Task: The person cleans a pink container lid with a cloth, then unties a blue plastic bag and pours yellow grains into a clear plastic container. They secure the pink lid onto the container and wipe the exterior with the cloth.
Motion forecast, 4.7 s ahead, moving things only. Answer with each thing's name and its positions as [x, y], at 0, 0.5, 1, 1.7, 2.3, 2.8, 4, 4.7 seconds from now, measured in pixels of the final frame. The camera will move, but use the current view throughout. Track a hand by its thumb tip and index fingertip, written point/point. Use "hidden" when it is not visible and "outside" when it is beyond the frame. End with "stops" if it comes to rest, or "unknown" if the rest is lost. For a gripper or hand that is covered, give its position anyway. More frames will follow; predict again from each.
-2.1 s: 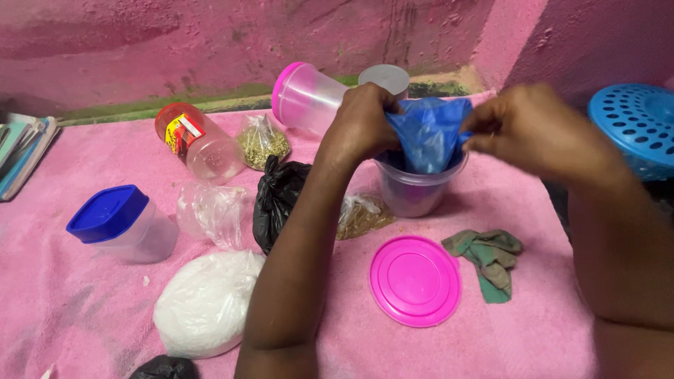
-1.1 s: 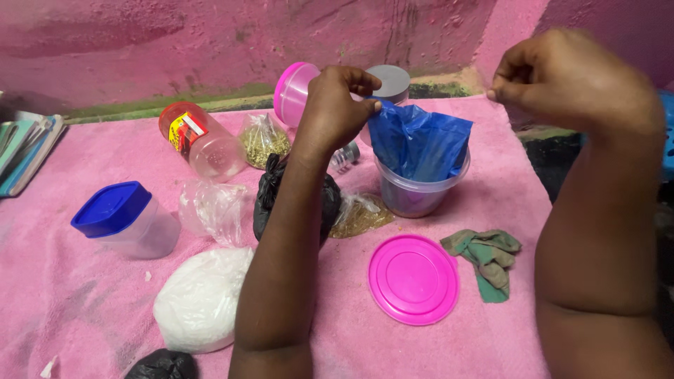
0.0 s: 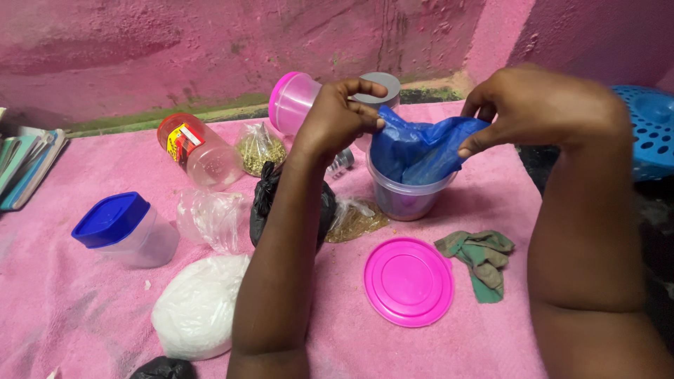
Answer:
blue plastic bag: [421, 148] [423, 132] [425, 109] [428, 106] [430, 93] [438, 90] [438, 91] [462, 83]
left hand: [381, 120]/[383, 92] [372, 97]/[365, 74] [368, 81]/[354, 59] [381, 99]/[365, 58] [379, 88]/[359, 53] [385, 103]/[381, 99] [385, 133]/[383, 123] [397, 129]/[397, 115]
right hand: [468, 146]/[474, 119] [494, 103]/[494, 84] [494, 69]/[505, 57] [462, 109]/[468, 105] [478, 85]/[478, 85] [494, 105]/[497, 98] [462, 105]/[448, 98] [494, 85]/[479, 76]

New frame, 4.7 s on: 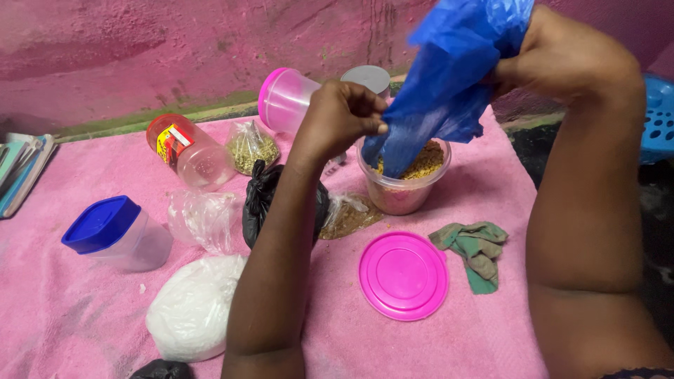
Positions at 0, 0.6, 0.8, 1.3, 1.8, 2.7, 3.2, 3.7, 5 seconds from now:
blue plastic bag: [448, 76] [451, 77] [452, 78] [459, 78] [463, 79] stops
left hand: [385, 125]/[384, 110] [378, 146]/[372, 137] [376, 134]/[374, 127] [376, 119]/[377, 113] [385, 149]/[369, 125] [396, 133]/[403, 129] [405, 126]/[403, 129] [389, 175]/[390, 148] [400, 137]/[395, 129]
right hand: [480, 77]/[464, 68] [488, 71]/[474, 60] [490, 67]/[480, 56] [497, 66]/[489, 57] [501, 73]/[499, 60] [498, 73]/[497, 65] [491, 75]/[489, 67] [493, 73]/[492, 65] [498, 73]/[495, 62]

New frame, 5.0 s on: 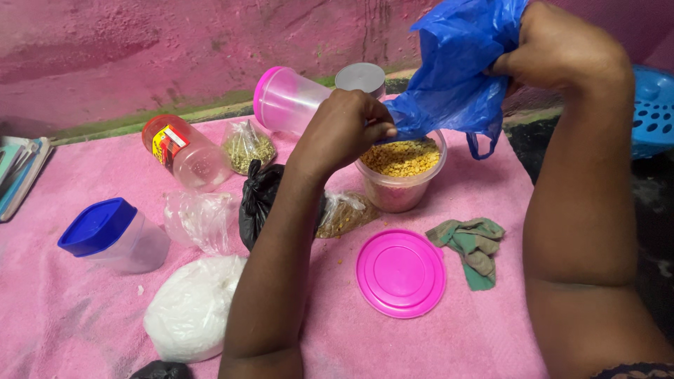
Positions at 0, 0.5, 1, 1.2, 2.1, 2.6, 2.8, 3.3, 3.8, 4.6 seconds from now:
blue plastic bag: [458, 74] [459, 71] [461, 72] [461, 71] [460, 70] [461, 70] [461, 70] [460, 70] [425, 66] [408, 31]
left hand: [393, 133]/[388, 125] [394, 129]/[384, 125] [389, 149]/[394, 125] [382, 149]/[387, 138] [386, 118]/[391, 112] [396, 126]/[386, 113] [391, 116]/[383, 116] [383, 123]/[382, 108] [350, 50]/[356, 64] [370, 73]/[333, 19]
right hand: [490, 66]/[487, 55] [492, 66]/[490, 57] [492, 65]/[490, 57] [492, 67]/[490, 60] [492, 65]/[487, 59] [493, 65]/[488, 58] [492, 66]/[489, 59] [492, 64]/[492, 55] [471, 23]/[479, 48] outside

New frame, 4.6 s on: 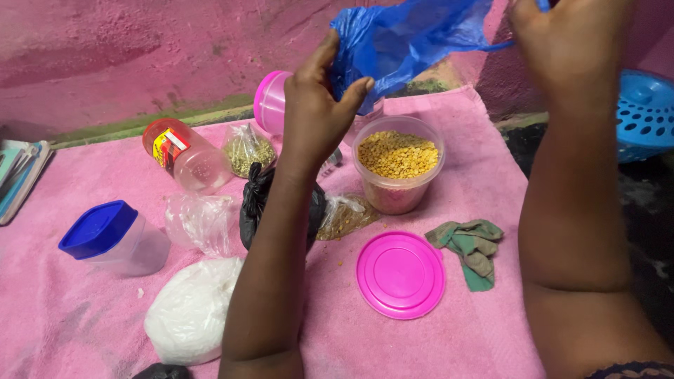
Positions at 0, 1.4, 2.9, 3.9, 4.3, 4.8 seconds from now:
blue plastic bag: [405, 38] [413, 39] [378, 82] [332, 68] [341, 99] [162, 153]
left hand: [369, 79]/[332, 26] [353, 69]/[312, 2] [360, 95]/[373, 87] [357, 84]/[332, 60] [354, 92]/[353, 66] [152, 141]/[160, 133]
right hand: [519, 5]/outside [467, 31]/[471, 13] [387, 106]/[379, 38] [364, 104]/[350, 49] [370, 104]/[349, 61] [360, 110]/[343, 92]

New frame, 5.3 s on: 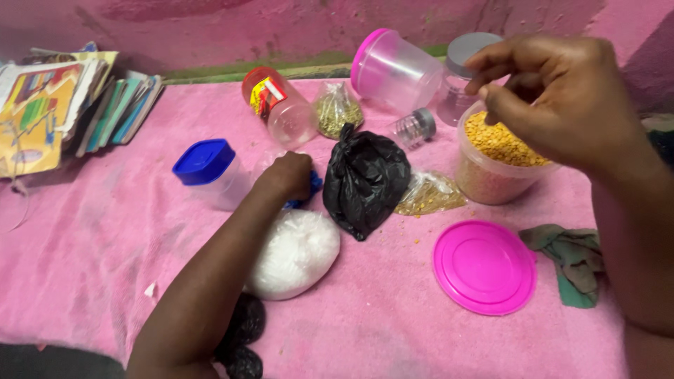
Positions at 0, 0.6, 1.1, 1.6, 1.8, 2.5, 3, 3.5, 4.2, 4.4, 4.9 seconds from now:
blue plastic bag: [309, 186] [313, 165] stops
clear round plastic tub: [502, 157] [502, 157] [502, 157] [502, 150] [513, 150] [508, 174] [505, 177] [505, 178] [510, 180] [523, 184] [506, 214]
round pink lid: [484, 266] [484, 266] [485, 263] [593, 134] [571, 130] [530, 129] [524, 129] [522, 130] [524, 131] [538, 132] [519, 165]
left hand: [306, 188]/[302, 179] [385, 169]/[371, 151] [489, 140]/[453, 125] [487, 148]/[480, 110] [493, 145]/[473, 119] [490, 121]/[474, 105] [477, 117]/[479, 109] [473, 121]/[474, 99] [546, 191]/[466, 108] [535, 185]/[463, 97] [478, 151]/[471, 109]
right hand: [490, 92]/[474, 66] [545, 298]/[495, 242] [526, 311]/[528, 299] outside/[666, 118] [630, 132]/[620, 115] [529, 191]/[555, 120] [529, 185]/[558, 118] [525, 186]/[575, 110] [577, 161]/[578, 103] [587, 177]/[612, 114] [533, 228]/[574, 170]

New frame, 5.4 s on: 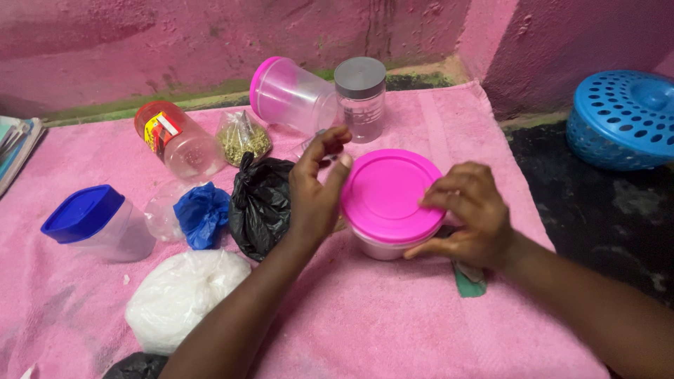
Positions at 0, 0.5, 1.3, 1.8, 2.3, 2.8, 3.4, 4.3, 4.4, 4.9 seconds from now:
clear round plastic tub: [388, 240] [417, 240] [413, 237] [423, 256] [565, 243] [475, 173] [459, 162] outside stops
round pink lid: [393, 195] [397, 195] [398, 194] [400, 197] [490, 132] [477, 139] [465, 124] [666, 173] hidden hidden
green and brown cloth: [470, 279] [470, 279] [470, 279] [470, 279] [470, 279] [470, 279] [470, 279] [470, 279] [456, 298] [417, 271]
empty clear container with pink lid: [294, 96] [294, 96] [294, 96] [294, 96] [294, 96] [294, 96] [294, 96] [294, 96] [294, 96] [283, 129]
left hand: [355, 164]/[351, 131] [425, 254]/[425, 184] [421, 254]/[385, 159] [404, 263]/[378, 159] [476, 204]/[425, 67] [453, 196]/[453, 164] [449, 200]/[452, 154] [350, 153]/[308, 87] [303, 123]/[241, 78] [276, 107]/[230, 110]
right hand: [410, 258]/[424, 204] [435, 227]/[420, 178] [423, 247]/[413, 146] [418, 255]/[421, 145] [479, 209]/[521, 95] [457, 171]/[505, 142] [456, 162]/[501, 126] [432, 267]/[432, 225] [451, 292]/[436, 252] [417, 247]/[412, 241]

